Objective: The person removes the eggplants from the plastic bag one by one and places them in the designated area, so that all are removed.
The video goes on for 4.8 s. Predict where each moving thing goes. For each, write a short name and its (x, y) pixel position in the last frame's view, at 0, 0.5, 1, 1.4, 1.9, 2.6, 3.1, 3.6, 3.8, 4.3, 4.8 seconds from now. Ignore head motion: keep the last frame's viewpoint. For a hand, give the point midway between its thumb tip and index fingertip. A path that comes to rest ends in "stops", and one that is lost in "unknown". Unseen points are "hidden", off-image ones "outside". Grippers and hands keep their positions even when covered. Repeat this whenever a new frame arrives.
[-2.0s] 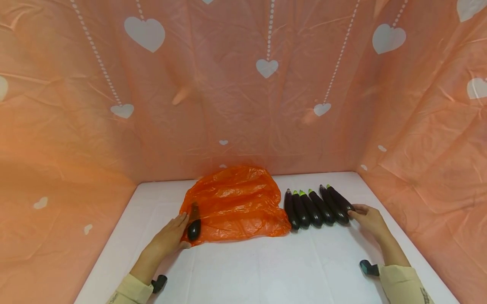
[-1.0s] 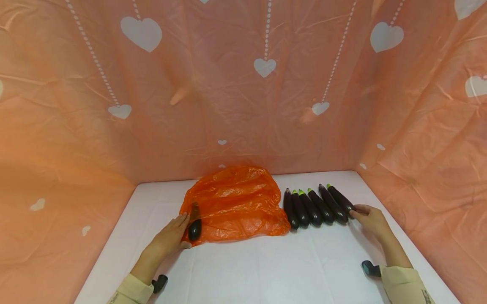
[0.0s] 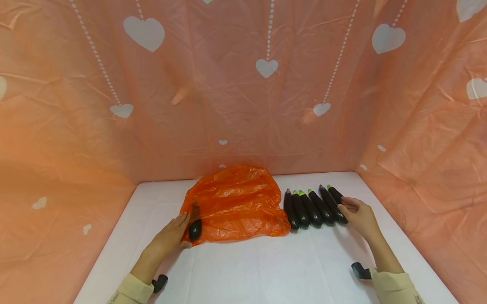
right hand: (337, 204) (315, 204) (293, 209) (274, 214) (253, 220) (226, 227) (213, 230) (205, 234) (202, 233) (196, 233) (194, 233)

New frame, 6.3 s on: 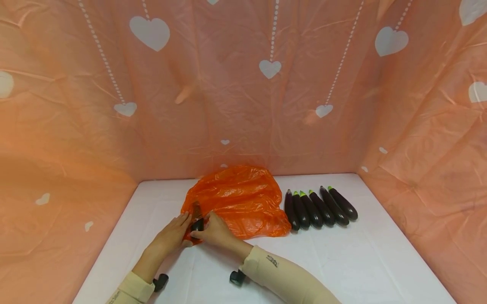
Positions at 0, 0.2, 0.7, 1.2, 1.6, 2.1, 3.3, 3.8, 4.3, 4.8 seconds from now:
dark purple eggplant with green stem: (197, 221) (198, 221) (202, 222) (209, 225) (217, 226) (230, 227) (270, 214) (293, 200) (318, 191) (337, 191)
right hand: (194, 229) (196, 229) (204, 231) (214, 233) (225, 232) (239, 232) (281, 220) (303, 209) (326, 202) (344, 201)

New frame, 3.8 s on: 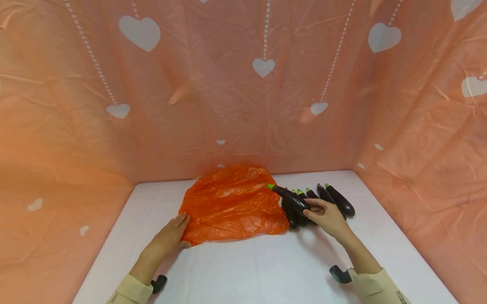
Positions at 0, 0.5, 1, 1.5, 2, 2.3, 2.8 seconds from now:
dark purple eggplant with green stem: (291, 198) (315, 189) (334, 188) (347, 188) (348, 197) (347, 197) hidden
right hand: (301, 207) (323, 199) (341, 198) (353, 198) (358, 204) (358, 206) unknown

